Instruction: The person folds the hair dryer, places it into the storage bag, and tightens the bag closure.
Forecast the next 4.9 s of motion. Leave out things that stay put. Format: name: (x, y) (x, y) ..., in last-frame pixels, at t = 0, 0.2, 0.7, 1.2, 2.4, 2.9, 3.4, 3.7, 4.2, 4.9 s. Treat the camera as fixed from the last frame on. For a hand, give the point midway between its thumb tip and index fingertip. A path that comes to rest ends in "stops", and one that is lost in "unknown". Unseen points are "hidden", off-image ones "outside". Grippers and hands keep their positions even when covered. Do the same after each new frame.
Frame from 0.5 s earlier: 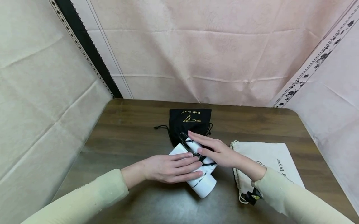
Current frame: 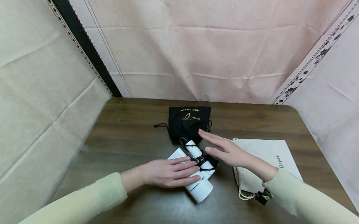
white folding hair dryer with black cord: (193, 171) (193, 174) (191, 173) (188, 173) (187, 172) (187, 171) stops
left hand: (191, 179) (190, 181) (189, 181) (184, 178) (180, 175) (187, 178) (185, 179) (183, 180) (180, 182) (182, 178)
right hand: (202, 141) (209, 140) (218, 143) (226, 146) (235, 161) (237, 161) (239, 161) (240, 160) stops

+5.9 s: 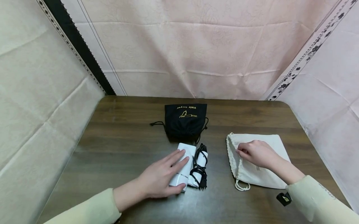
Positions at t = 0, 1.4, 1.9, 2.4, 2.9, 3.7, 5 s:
white folding hair dryer with black cord: (187, 168) (188, 166) (189, 166) (190, 165) (189, 164) (191, 160) (218, 159)
cream drawstring storage bag: (258, 160) (256, 159) (255, 159) (254, 158) (253, 158) (253, 157) (243, 143)
left hand: (186, 171) (184, 172) (182, 170) (184, 168) (182, 170) (183, 164) (207, 163)
right hand: (239, 153) (237, 151) (236, 150) (235, 150) (234, 150) (233, 149) (235, 138)

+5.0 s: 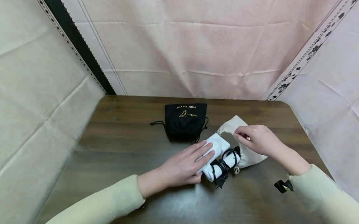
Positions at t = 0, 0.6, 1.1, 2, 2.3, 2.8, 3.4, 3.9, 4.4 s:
white folding hair dryer with black cord: (218, 159) (221, 163) (222, 156) (220, 149) (219, 148) stops
cream drawstring storage bag: (243, 142) (237, 140) (237, 140) (235, 138) (234, 136) (233, 136) (233, 134) stops
left hand: (206, 163) (209, 166) (211, 156) (212, 150) (212, 148) (212, 145) (211, 142) stops
right hand: (234, 137) (231, 143) (229, 144) (232, 149) (232, 150) (228, 151) (230, 151) (228, 153) (230, 150)

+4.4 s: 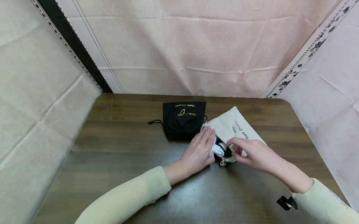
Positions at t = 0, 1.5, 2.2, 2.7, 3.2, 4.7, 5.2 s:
white folding hair dryer with black cord: (218, 146) (212, 149) (212, 144) (217, 149) (217, 153) (223, 157) (222, 159)
cream drawstring storage bag: (233, 132) (239, 139) (238, 142) (242, 145) (244, 146) (241, 141) (240, 141)
left hand: (212, 142) (206, 148) (206, 142) (213, 146) (211, 150) (209, 146) (209, 146)
right hand: (230, 150) (225, 160) (223, 157) (225, 155) (229, 159) (241, 157) (243, 166)

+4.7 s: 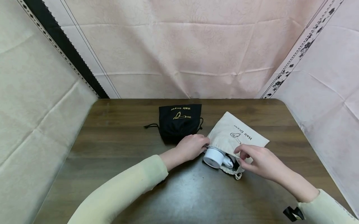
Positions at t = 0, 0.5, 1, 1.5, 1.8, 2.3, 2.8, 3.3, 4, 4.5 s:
white folding hair dryer with black cord: (219, 158) (218, 160) (221, 151) (224, 141) (218, 145) (221, 143) (220, 149) (219, 150) (219, 150) (223, 141)
cream drawstring storage bag: (236, 141) (235, 141) (227, 136) (229, 133) (222, 134) (223, 132) (222, 134) (221, 136) (222, 135) (223, 129)
left hand: (205, 148) (205, 147) (205, 139) (207, 129) (202, 135) (207, 137) (205, 143) (203, 150) (201, 151) (201, 134)
right hand: (236, 157) (239, 166) (247, 147) (251, 130) (246, 132) (248, 134) (245, 151) (243, 163) (247, 161) (261, 146)

